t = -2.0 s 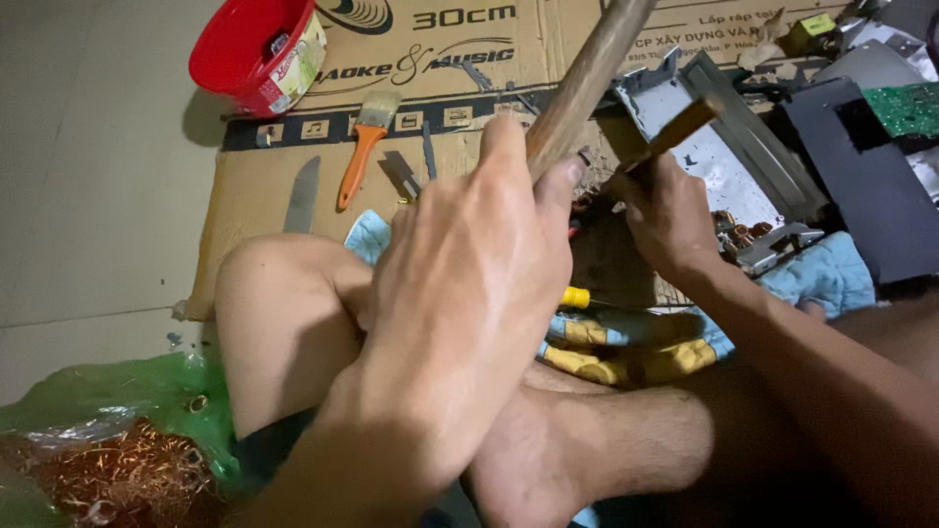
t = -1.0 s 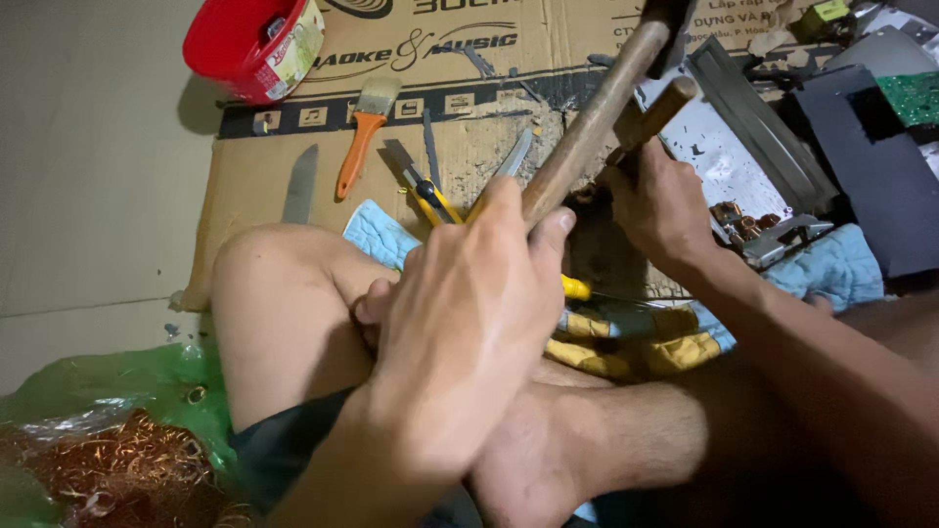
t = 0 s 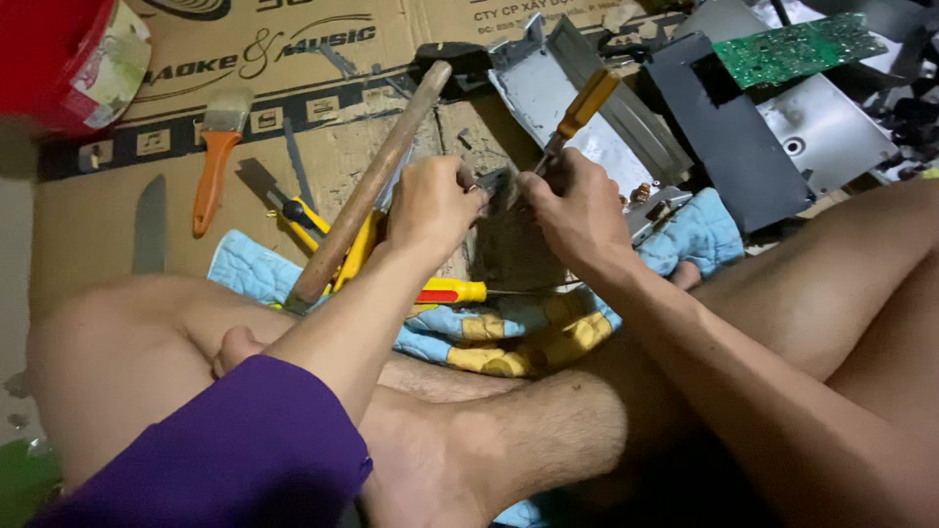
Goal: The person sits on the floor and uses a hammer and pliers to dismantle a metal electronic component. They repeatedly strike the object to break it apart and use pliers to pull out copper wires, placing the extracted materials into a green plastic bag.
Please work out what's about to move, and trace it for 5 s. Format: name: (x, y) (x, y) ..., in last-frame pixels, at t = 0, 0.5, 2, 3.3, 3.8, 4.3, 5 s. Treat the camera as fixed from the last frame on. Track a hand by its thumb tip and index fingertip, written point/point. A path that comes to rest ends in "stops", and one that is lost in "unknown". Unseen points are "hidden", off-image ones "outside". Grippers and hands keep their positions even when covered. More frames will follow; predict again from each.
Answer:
amber-handled screwdriver: (562, 135) (554, 126) (509, 119) (554, 121) (523, 130) (516, 130) (500, 121)
left hand: (479, 196)/(473, 195) (466, 185)/(466, 182) (462, 202)/(458, 192) (477, 199)/(465, 192) (468, 197)/(471, 187) (464, 199)/(469, 174) (465, 196)/(467, 196)
right hand: (529, 177)/(546, 181) (516, 165)/(531, 167) (489, 169)/(508, 145) (513, 154)/(529, 147) (500, 174)/(507, 163) (496, 173)/(507, 158) (491, 172)/(493, 148)

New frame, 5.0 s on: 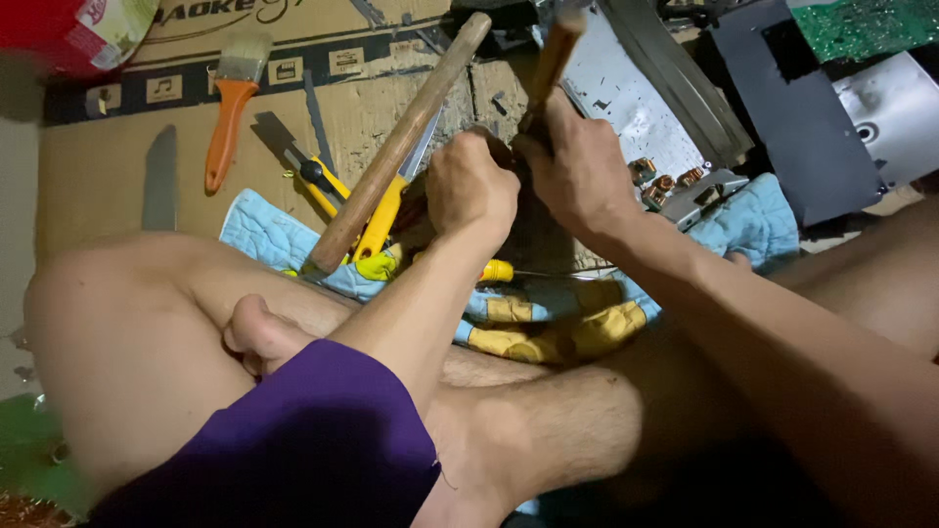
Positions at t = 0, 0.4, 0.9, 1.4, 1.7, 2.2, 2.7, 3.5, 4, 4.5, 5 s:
wooden-handled hammer: (408, 132) (408, 132) (408, 132) (408, 132) (408, 132) (408, 132) (408, 132) (408, 132) (401, 97) (341, 6) (399, 109)
amber-handled screwdriver: (544, 81) (610, 91) (594, 96) (584, 99) (576, 98) (566, 97) (543, 92) (504, 97) (513, 92) (521, 87) (520, 104)
left hand: (496, 164)/(498, 165) (512, 168)/(506, 155) (507, 156)/(509, 148) (506, 159)/(507, 152) (500, 153)/(506, 150) (482, 160)/(502, 154) (487, 161)/(504, 167) (485, 157)/(482, 162) (420, 139)/(404, 137) (352, 119)/(355, 185) (369, 233)/(337, 267)
right hand: (529, 139)/(533, 111) (559, 121)/(575, 120) (547, 128)/(554, 133) (544, 133)/(554, 140) (542, 136)/(550, 133) (535, 140)/(550, 128) (522, 133)/(538, 110) (520, 150)/(509, 100) (507, 145)/(503, 87) (508, 142)/(516, 105) (509, 157)/(517, 111)

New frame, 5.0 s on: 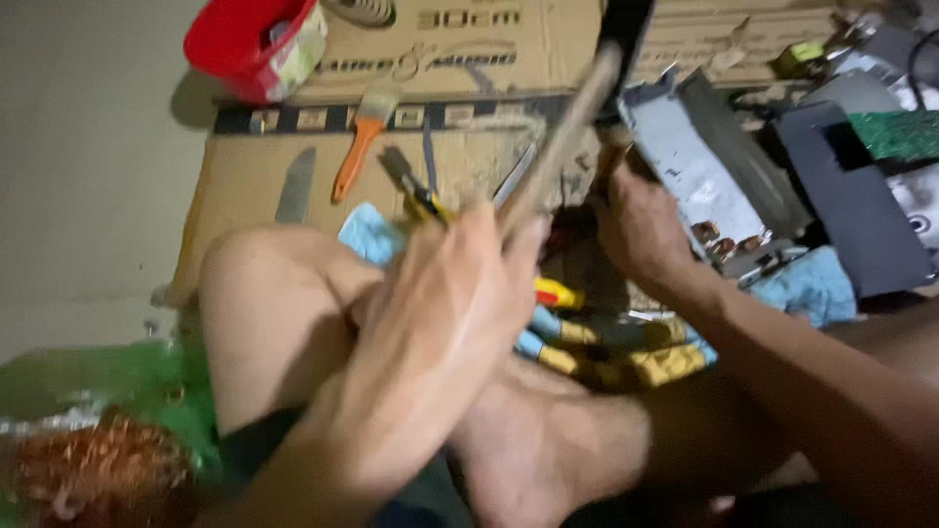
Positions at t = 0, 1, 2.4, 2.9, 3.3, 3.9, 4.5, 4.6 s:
wooden-handled hammer: (565, 144) (485, 164) (473, 170) stops
amber-handled screwdriver: (610, 161) (689, 174) (594, 203) stops
small copper wire coil: hidden hidden (592, 252) (533, 259) (460, 284) (91, 462) hidden hidden
left hand: (542, 222)/(498, 250) (513, 226)/(515, 227) (601, 264)/(585, 250) (528, 272)/(532, 256) (441, 287)/(450, 270) (65, 464)/(58, 447) (243, 370)/(227, 347) (333, 334)/(341, 313)
right hand: (597, 202)/(610, 165) (634, 207)/(649, 210) (602, 266)/(601, 263) (546, 267)/(540, 272) (469, 279)/(474, 293) (114, 430)/(149, 391) (306, 315)/(301, 294) (387, 291)/(383, 276)

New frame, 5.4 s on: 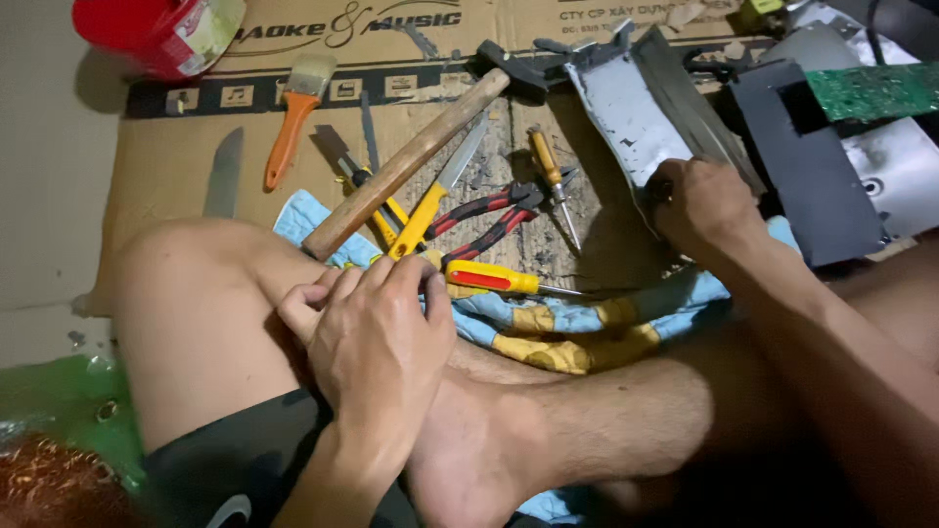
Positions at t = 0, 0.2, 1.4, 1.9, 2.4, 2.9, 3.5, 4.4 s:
amber-handled screwdriver: (555, 182) (555, 182) (457, 177) (461, 190) (459, 194) (461, 193) (461, 193) (613, 122)
small copper wire coil: (660, 191) (642, 163) (580, 187) (555, 176) (546, 172) (546, 182) (550, 180) (542, 179)
left hand: (433, 278)/(427, 282) (420, 273)/(421, 294) (463, 194)/(441, 181) (465, 213)/(445, 191) (461, 213)/(443, 193) (463, 212)/(447, 192) (463, 211)/(445, 193) (493, 142)/(460, 108)
right hand: (669, 201)/(668, 190) (626, 177)/(635, 151) (571, 195)/(577, 187) (549, 188)/(556, 178) (547, 181)/(558, 178) (563, 189)/(574, 181) (551, 193)/(565, 175) (590, 142)/(575, 143)

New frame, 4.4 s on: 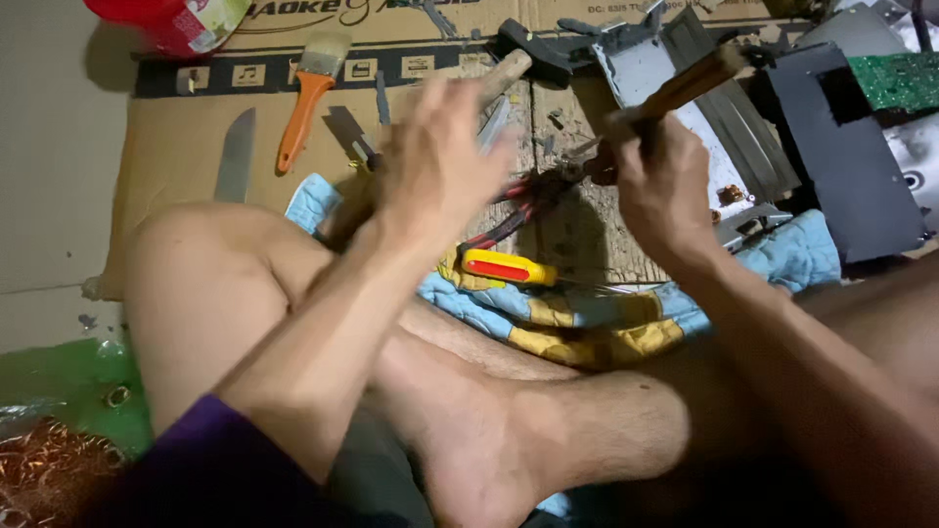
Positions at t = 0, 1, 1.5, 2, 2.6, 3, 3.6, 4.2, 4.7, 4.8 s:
wooden-handled hammer: (437, 138) (447, 135) (460, 110) (518, 102) (523, 186) (500, 158) (504, 81) (485, 115) (483, 133) (483, 133)
amber-handled screwdriver: (648, 109) (619, 118) (611, 108) (590, 111) (592, 114) (593, 116) (598, 119) (666, 140) (619, 184) (615, 181)
small copper wire coil: (566, 167) (566, 167) (566, 167) (566, 167) (566, 167) (566, 167) (566, 167) (566, 167) (585, 169) (582, 191)
left hand: (520, 129)/(485, 92) (433, 171)/(415, 157) (454, 141)/(448, 134) (499, 205)/(478, 260) (499, 329)/(452, 333) (486, 278)/(460, 313) (513, 185)/(463, 213) (488, 128)/(486, 95) (580, 196)/(578, 166) (573, 215)/(578, 187)
right hand: (623, 130)/(607, 130) (600, 138)/(603, 159) (590, 141)/(595, 140) (571, 148)/(597, 160) (571, 152)/(570, 146) (575, 159)/(596, 159) (586, 153)/(606, 176) (636, 172)/(632, 197) (615, 195)/(643, 196) (615, 172)/(617, 177)

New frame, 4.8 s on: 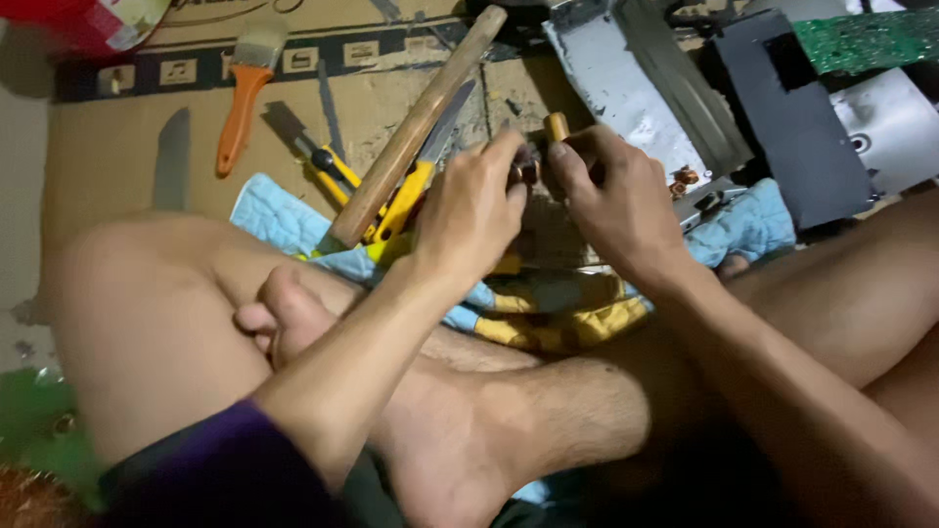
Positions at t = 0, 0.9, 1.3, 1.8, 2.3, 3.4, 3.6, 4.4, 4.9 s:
small copper wire coil: (525, 170) (509, 204) (517, 196) (520, 197) (524, 207) (507, 203) (513, 204) (514, 203) (513, 212)
left hand: (522, 196)/(525, 166) (508, 205)/(501, 184) (517, 207)/(511, 192) (527, 210)/(519, 199) (516, 224)/(514, 208) (507, 216)/(512, 194) (515, 220)/(514, 193) (510, 208)/(509, 189) (512, 207)/(518, 196)
right hand: (559, 149)/(564, 153) (533, 184)/(540, 184) (518, 201)/(518, 202) (526, 192)/(522, 200) (532, 202)/(529, 217) (558, 189)/(571, 174) (530, 202)/(522, 191) (513, 208)/(516, 196) (506, 219)/(521, 202)

